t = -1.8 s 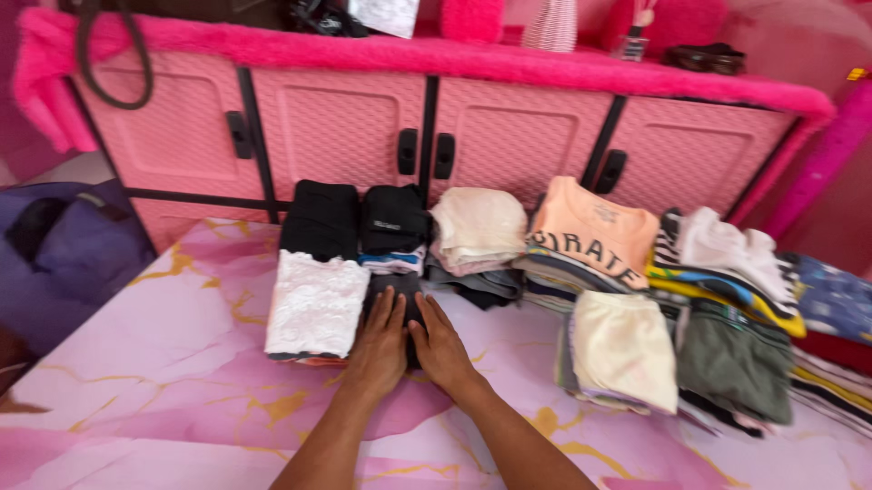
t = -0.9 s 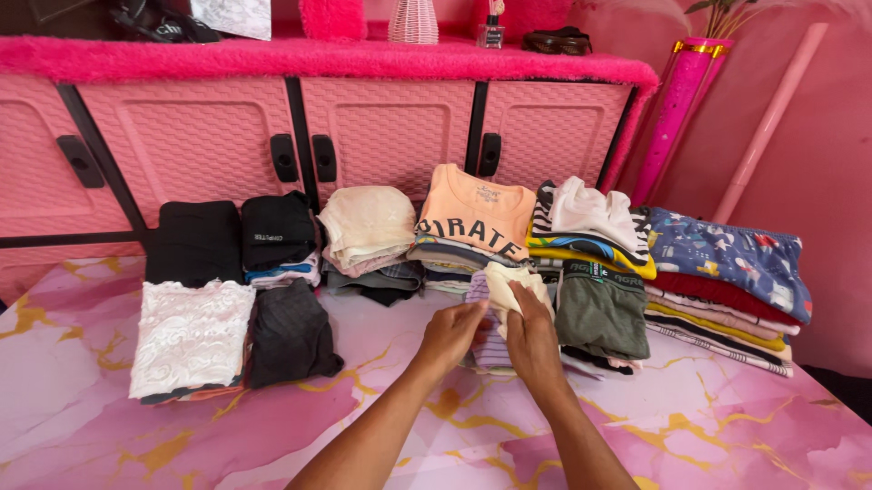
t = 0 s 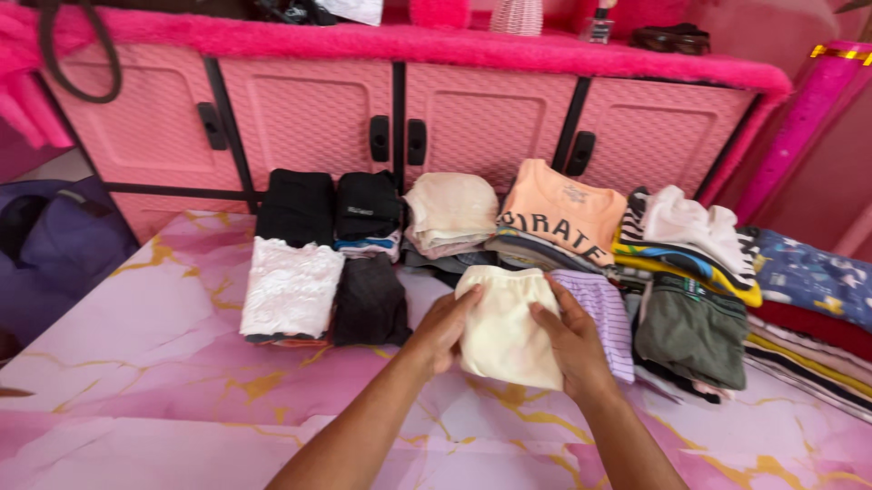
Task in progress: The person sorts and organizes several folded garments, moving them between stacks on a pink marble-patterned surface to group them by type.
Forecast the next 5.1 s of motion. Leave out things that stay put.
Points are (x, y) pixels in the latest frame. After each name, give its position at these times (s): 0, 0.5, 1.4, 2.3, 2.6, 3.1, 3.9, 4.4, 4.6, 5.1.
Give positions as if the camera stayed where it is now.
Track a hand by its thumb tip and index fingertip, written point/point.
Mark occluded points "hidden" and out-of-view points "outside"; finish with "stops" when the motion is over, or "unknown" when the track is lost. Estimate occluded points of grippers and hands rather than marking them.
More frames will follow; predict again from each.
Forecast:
cream folded shorts: (510, 327) (364, 292) (365, 290) (360, 297) (360, 297) (360, 297) (360, 297) (360, 297) (360, 297) hidden
lilac striped shorts: (595, 318) (595, 318) (595, 318) (595, 318) (595, 318) (595, 318) (567, 313) (460, 298) (388, 278) (357, 284)
left hand: (479, 288)/(492, 296) (329, 266)/(330, 261) (376, 301)/(364, 271) (383, 327)/(373, 285) (389, 333)/(376, 286) (446, 350)/(438, 305) (547, 289)/(560, 296) (447, 269)/(451, 266) (346, 255)/(341, 240) (348, 293)/(343, 265)
right hand: (534, 308)/(538, 277) (384, 272)/(394, 248) (383, 281)/(394, 272) (382, 275)/(384, 247) (380, 280)/(378, 261) (495, 305)/(516, 273) (570, 318)/(599, 277) (485, 286)/(496, 252) (414, 264)/(426, 237) (364, 283)/(367, 250)

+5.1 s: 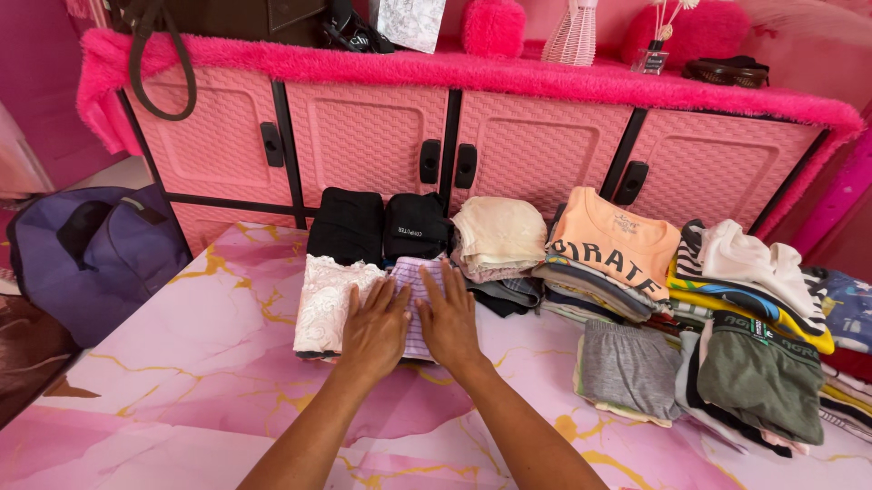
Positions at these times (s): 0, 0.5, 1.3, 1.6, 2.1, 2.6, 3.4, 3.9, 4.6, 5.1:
gray folded shorts: (629, 367) (629, 367) (636, 351) (598, 359) (531, 324) (416, 312) (423, 316) stops
lime green shorts: hidden hidden hidden (624, 369) (624, 369) (624, 369) (624, 369) (624, 369) (596, 355) (563, 362)
left hand: (408, 314)/(403, 285) (441, 319)/(437, 292) (606, 338)/(618, 356) (589, 331)/(598, 334) (526, 304)/(516, 294) (400, 300)/(390, 264) (405, 302)/(394, 272) (532, 355)/(533, 321) (569, 348)/(554, 338) (554, 329)/(567, 334)
right hand: (422, 303)/(427, 270) (454, 312)/(463, 282) (648, 381)/(667, 326) (626, 365)/(658, 322) (562, 309)/(564, 284) (430, 297)/(445, 263) (415, 296)/(421, 269) (564, 390)/(599, 342) (616, 356)/(597, 360) (607, 355)/(613, 326)

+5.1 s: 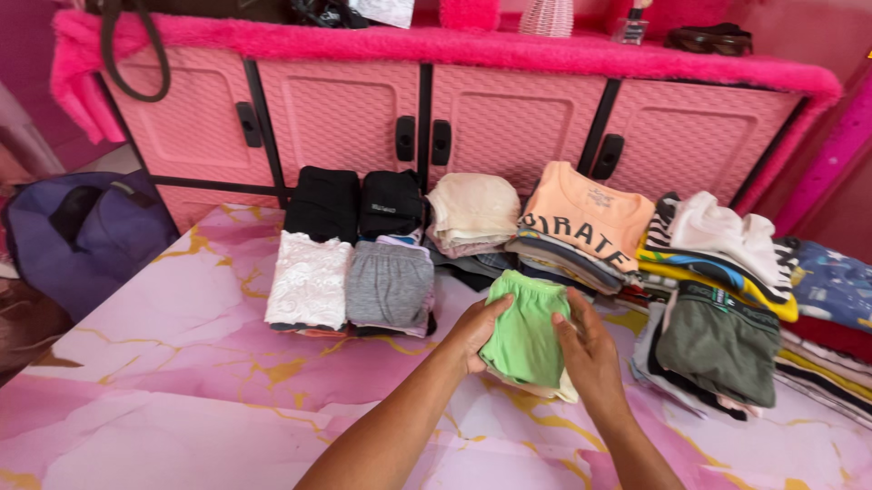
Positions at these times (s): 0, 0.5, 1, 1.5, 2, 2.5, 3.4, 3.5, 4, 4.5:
lime green shorts: (526, 331) (357, 268) (298, 274) stops
pale cream folded underwear: (559, 389) (559, 389) (559, 389) (559, 389) (559, 389) (517, 356) (382, 261) (380, 260) (386, 268) (386, 268)
left hand: (511, 296)/(526, 302) (333, 241)/(329, 240) (328, 268)/(317, 237) (328, 274)/(320, 243) (344, 269)/(335, 239) (510, 355)/(498, 316) (371, 270)/(366, 237) (372, 271)/(367, 238) (373, 273)/(370, 242) (470, 311)/(482, 285)
right hand: (554, 318)/(564, 292) (371, 258)/(385, 217) (342, 264)/(338, 229) (350, 270)/(354, 241) (422, 287)/(427, 256) (527, 351)/(548, 316) (396, 267)/(396, 231) (389, 266)/(383, 232) (383, 271)/(384, 244) (543, 302)/(563, 266)

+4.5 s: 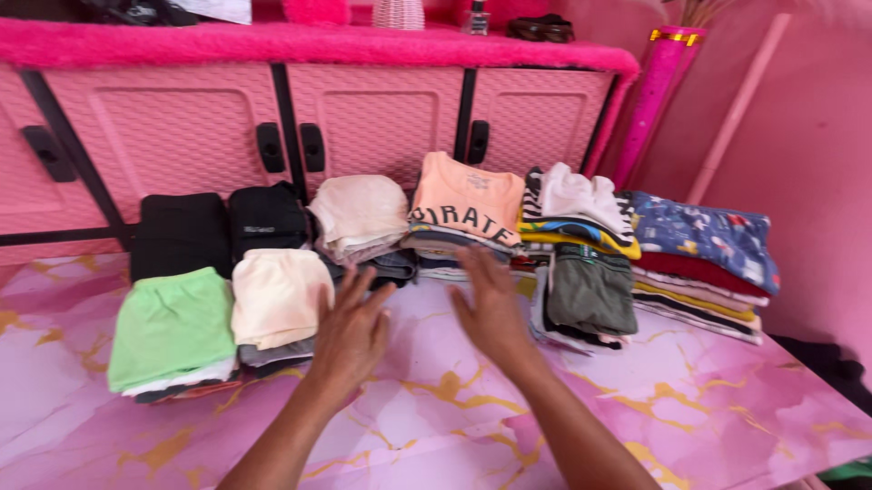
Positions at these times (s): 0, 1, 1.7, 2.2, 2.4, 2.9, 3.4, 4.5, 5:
olive green boxer briefs: (593, 289) (545, 291) (261, 290) (188, 312) (182, 316) stops
pale pink folded underwear: hidden (593, 288) (593, 288) (593, 288) (593, 288) (593, 288) (593, 288) (471, 285) (250, 220)
left hand: (385, 316)/(390, 287) (539, 270)/(542, 270) (226, 275)/(217, 264) (168, 301)/(147, 271) (182, 307)/(165, 280) (220, 296)/(208, 266) (484, 332)/(487, 311) (453, 265)/(464, 263) (224, 225)/(215, 196)
right hand: (452, 289)/(463, 251) (561, 309)/(586, 260) (281, 276)/(296, 223) (186, 315)/(169, 277) (194, 320)/(187, 282) (263, 300)/(256, 268) (541, 307)/(575, 271) (498, 286)/(499, 258) (264, 208)/(259, 176)

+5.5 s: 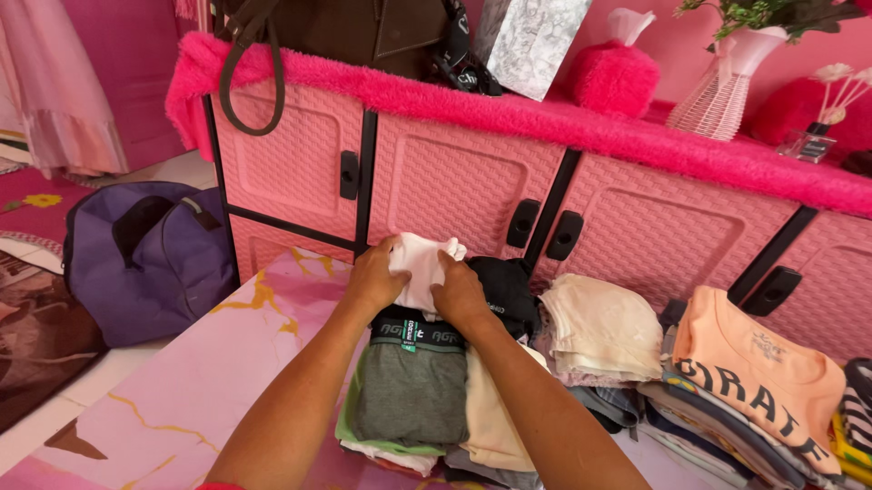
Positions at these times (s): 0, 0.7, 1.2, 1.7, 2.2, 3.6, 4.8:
left hand: (409, 275)/(398, 237) (560, 351)/(555, 313) outside outside outside/(677, 487) outside outside/(650, 444)
right hand: (435, 286)/(441, 250) (569, 359)/(568, 320) outside outside outside/(739, 477) outside outside/(674, 464)

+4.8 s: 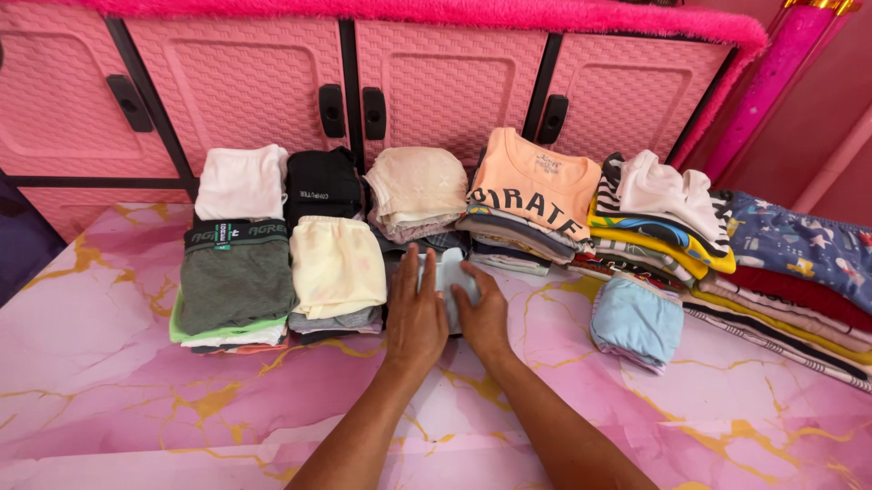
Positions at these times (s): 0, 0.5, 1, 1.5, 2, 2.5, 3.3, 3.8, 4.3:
sky blue folded underwear: (636, 318) (636, 318) (654, 309) (661, 289) (487, 310) (435, 281) (437, 288) stops
small lilac striped underwear: hidden hidden hidden (644, 323) (644, 323) (644, 323) (651, 319) (561, 316) (556, 308)
left hand: (438, 294)/(426, 253) (452, 299)/(436, 267) (511, 336)/(514, 309) (524, 341)/(528, 318) (470, 297)/(476, 284) (436, 299)/(433, 259) (491, 329)/(503, 300) (505, 348)/(515, 318) (520, 339)/(520, 299)
right hand: (456, 288)/(464, 265) (473, 293)/(479, 272) (619, 305)/(645, 284) (667, 297)/(680, 276) (498, 319)/(508, 278) (451, 292)/(454, 261) (588, 312)/(627, 289) (552, 312)/(583, 280) (559, 293)/(578, 252)

